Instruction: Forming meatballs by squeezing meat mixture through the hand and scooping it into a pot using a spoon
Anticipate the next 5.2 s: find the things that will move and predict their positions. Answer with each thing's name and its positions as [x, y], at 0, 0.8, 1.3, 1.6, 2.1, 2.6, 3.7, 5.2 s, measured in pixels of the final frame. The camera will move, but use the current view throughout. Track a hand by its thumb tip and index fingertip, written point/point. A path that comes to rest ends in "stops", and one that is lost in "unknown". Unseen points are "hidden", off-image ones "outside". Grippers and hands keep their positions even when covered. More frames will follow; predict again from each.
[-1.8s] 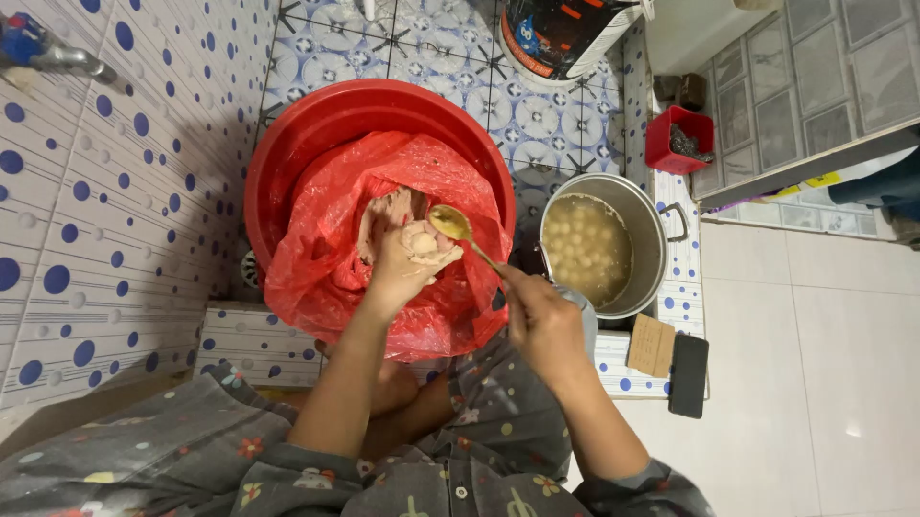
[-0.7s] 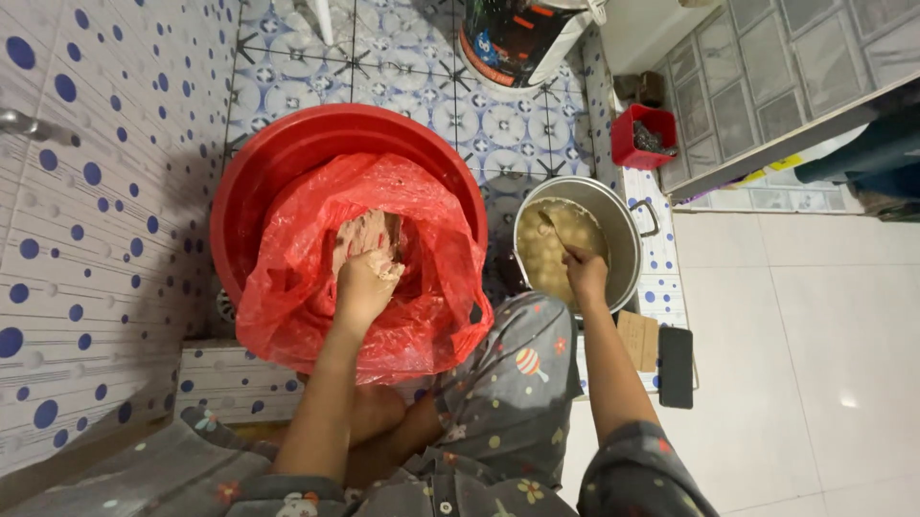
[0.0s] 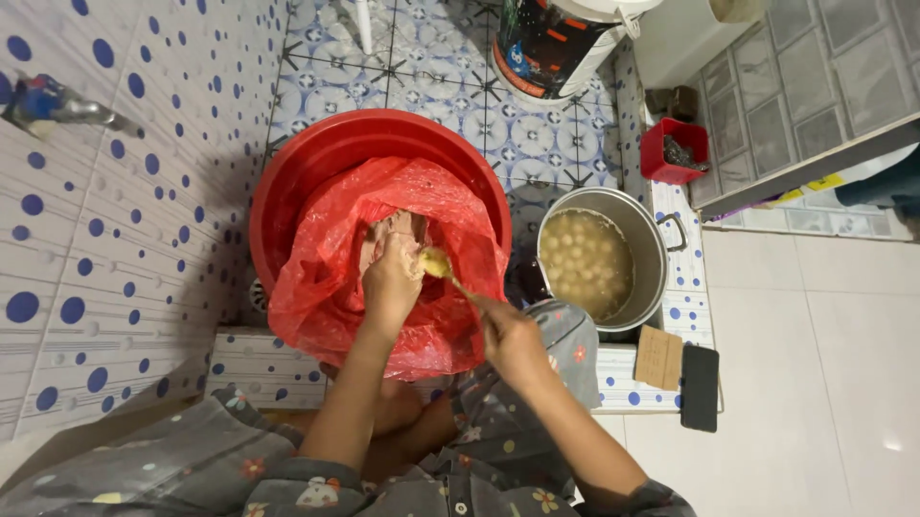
gold metal spoon: [450, 279] [441, 252] [581, 261] [578, 244] [574, 245] [574, 243] [560, 247] [552, 248]
lump of meat mixture: [404, 257] [396, 250] [397, 251] [400, 235] [406, 258] [394, 246] [382, 284] [397, 278]
left hand: [417, 265]/[403, 249] [409, 202]/[414, 229] [420, 265]/[413, 257] [415, 244]/[416, 227] [405, 248]/[405, 252] [393, 251]/[398, 242] [349, 224]/[367, 274] [414, 245]/[414, 256]
right hand: [482, 321]/[466, 300] [493, 283]/[472, 270] [581, 286]/[581, 272] [583, 286]/[585, 273] [581, 287]/[583, 276] [579, 285]/[581, 275] [559, 282]/[557, 270] [553, 289]/[551, 277]

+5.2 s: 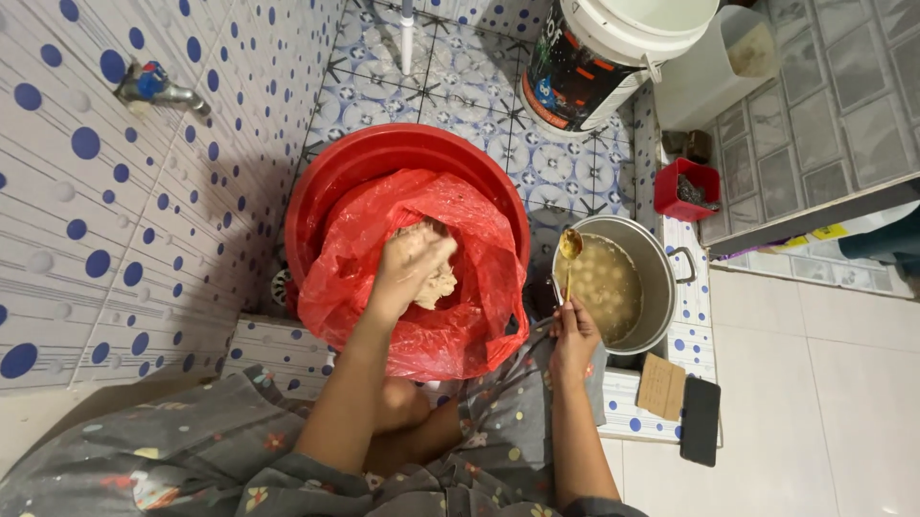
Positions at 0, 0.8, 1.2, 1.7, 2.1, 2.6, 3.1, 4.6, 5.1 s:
gold metal spoon: [569, 264] [568, 266] [560, 257] [487, 228] [466, 224] [522, 255] [613, 272] [598, 272] [585, 259]
lump of meat mixture: [430, 273] [440, 255] [437, 256] [438, 245] [438, 247] [435, 249] [420, 253] [426, 258] [439, 281]
left hand: [450, 243]/[447, 254] [475, 243]/[466, 233] [474, 239]/[445, 249] [476, 234]/[464, 227] [471, 236]/[459, 237] [455, 256]/[448, 255] [430, 274]/[425, 264] [453, 248]/[435, 242] [440, 243]/[435, 267]
right hand: [567, 303]/[566, 291] [568, 305]/[566, 293] [568, 298]/[566, 288] [520, 274]/[511, 258] [500, 266]/[488, 249] [549, 286]/[541, 277] [622, 294]/[619, 287] [604, 300]/[603, 293] [581, 292]/[583, 283]

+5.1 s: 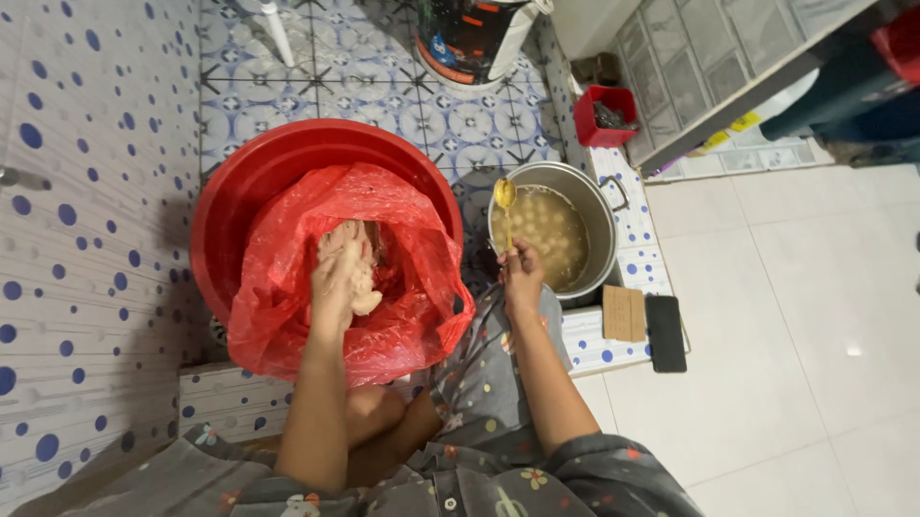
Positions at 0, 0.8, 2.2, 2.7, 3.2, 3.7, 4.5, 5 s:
gold metal spoon: [507, 215] [505, 215] [465, 217] [371, 247] [389, 272] [544, 241] [415, 280] [418, 267]
lump of meat mixture: [359, 281] [342, 279] [343, 281] [357, 280] [344, 262] [360, 277] [353, 242] [336, 257]
left hand: [348, 242]/[351, 268] [370, 254]/[361, 253] [364, 257]/[360, 259] [393, 258]/[379, 263] [369, 262]/[369, 258] [380, 256]/[372, 263] [387, 234]/[371, 218] [352, 231]/[337, 229]
right hand: [512, 249]/[512, 240] [511, 248]/[511, 240] [494, 252]/[489, 245] [424, 280]/[405, 270] [428, 289]/[419, 283] [558, 261]/[555, 256] [443, 292]/[433, 287] [453, 288]/[444, 281]

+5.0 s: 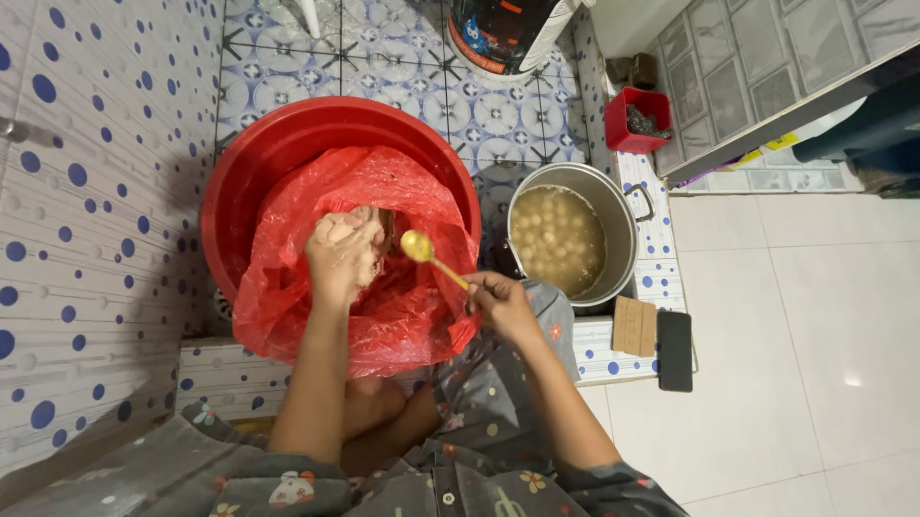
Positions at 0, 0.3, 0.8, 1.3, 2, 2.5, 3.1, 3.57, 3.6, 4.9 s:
gold metal spoon: [437, 263] [450, 250] [461, 244] [459, 241] [460, 242] [460, 242] [464, 233] [413, 227] [410, 228] [592, 247]
lump of meat mixture: [356, 246] [371, 258] [375, 268] [373, 267] [370, 268] [365, 264] [366, 254] [375, 248] [376, 248] [367, 248]
left hand: [375, 220]/[360, 217] [374, 218]/[364, 245] [397, 244]/[384, 257] [402, 241]/[390, 245] [390, 237]/[384, 250] [401, 241]/[386, 247] [398, 234]/[382, 244] [408, 239]/[395, 234] [407, 239]/[393, 236] [374, 277]/[369, 254]
right hand: [471, 287]/[462, 280] [471, 281]/[464, 273] [478, 277]/[473, 269] [476, 275]/[471, 266] [476, 275]/[472, 267] [476, 275]/[472, 266] [485, 271]/[479, 261] [455, 268]/[438, 251] [453, 268]/[435, 250] [603, 254]/[604, 244]

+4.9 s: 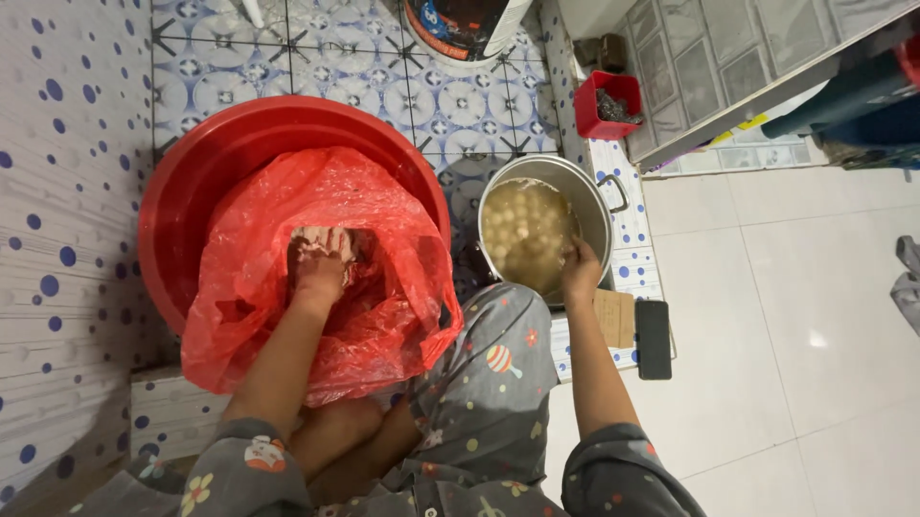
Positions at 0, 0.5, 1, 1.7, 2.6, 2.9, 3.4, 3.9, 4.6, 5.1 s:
gold metal spoon: [563, 238] [553, 225] [487, 221] [476, 223] [475, 223] [474, 221] [474, 221] [437, 226] [355, 293] [510, 253]
lump of meat mixture: [329, 253] [327, 254] [322, 265] [333, 284] [322, 286] [323, 286] [319, 291] [320, 289] [338, 292] [339, 274]
left hand: [339, 283]/[332, 259] [342, 274]/[330, 268] [327, 232]/[328, 245] [334, 244]/[345, 268] [354, 259]/[340, 256] [353, 265]/[332, 279] [354, 279]/[339, 269] [358, 267]/[343, 263] [365, 277]/[358, 267] [363, 266]/[335, 236]
right hand: [575, 245]/[575, 235] [557, 260]/[557, 249] [497, 260]/[495, 249] [489, 260]/[488, 247] [488, 258]/[487, 246] [488, 257]/[487, 245] [488, 259]/[487, 246] [469, 263]/[465, 251] [399, 319]/[380, 310] [532, 285]/[527, 280]

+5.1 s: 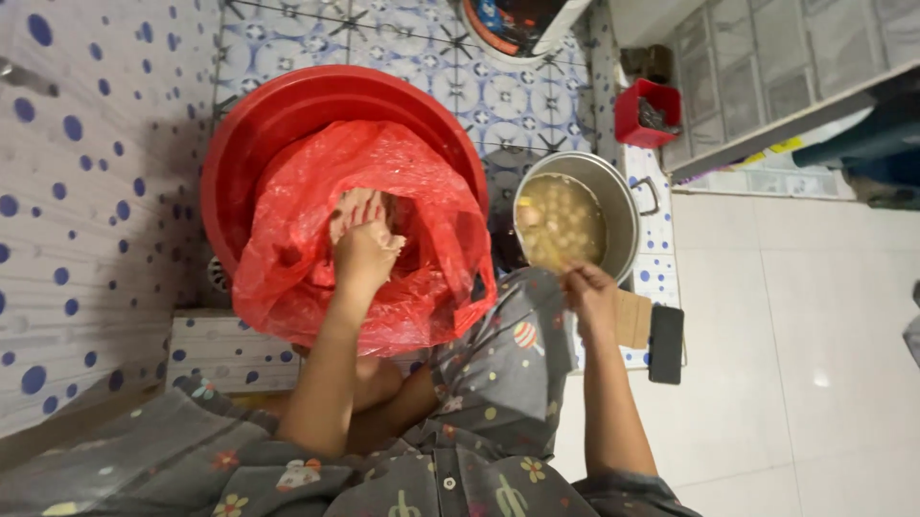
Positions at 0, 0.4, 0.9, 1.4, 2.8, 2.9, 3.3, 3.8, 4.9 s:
gold metal spoon: [546, 238] [578, 253] [476, 252] [433, 267] [445, 241] [444, 242] [446, 241] [447, 241] [415, 254]
lump of meat mixture: [381, 240] [383, 250] [389, 249] [387, 236] [384, 240] [385, 241] [382, 239] [381, 245] [382, 259]
left hand: [405, 234]/[382, 204] [404, 245]/[390, 245] [393, 207]/[384, 223] [417, 227]/[407, 221] [412, 223]/[404, 227] [419, 232]/[408, 223] [405, 227]/[386, 240] [409, 234]/[393, 240] [415, 249]/[409, 244]
right hand: [564, 272]/[559, 266] [589, 274]/[585, 265] [500, 284]/[499, 271] [465, 288]/[456, 280] [463, 271]/[457, 264] [462, 271]/[457, 264] [464, 271]/[460, 263] [465, 271]/[459, 262] [446, 284]/[432, 272]

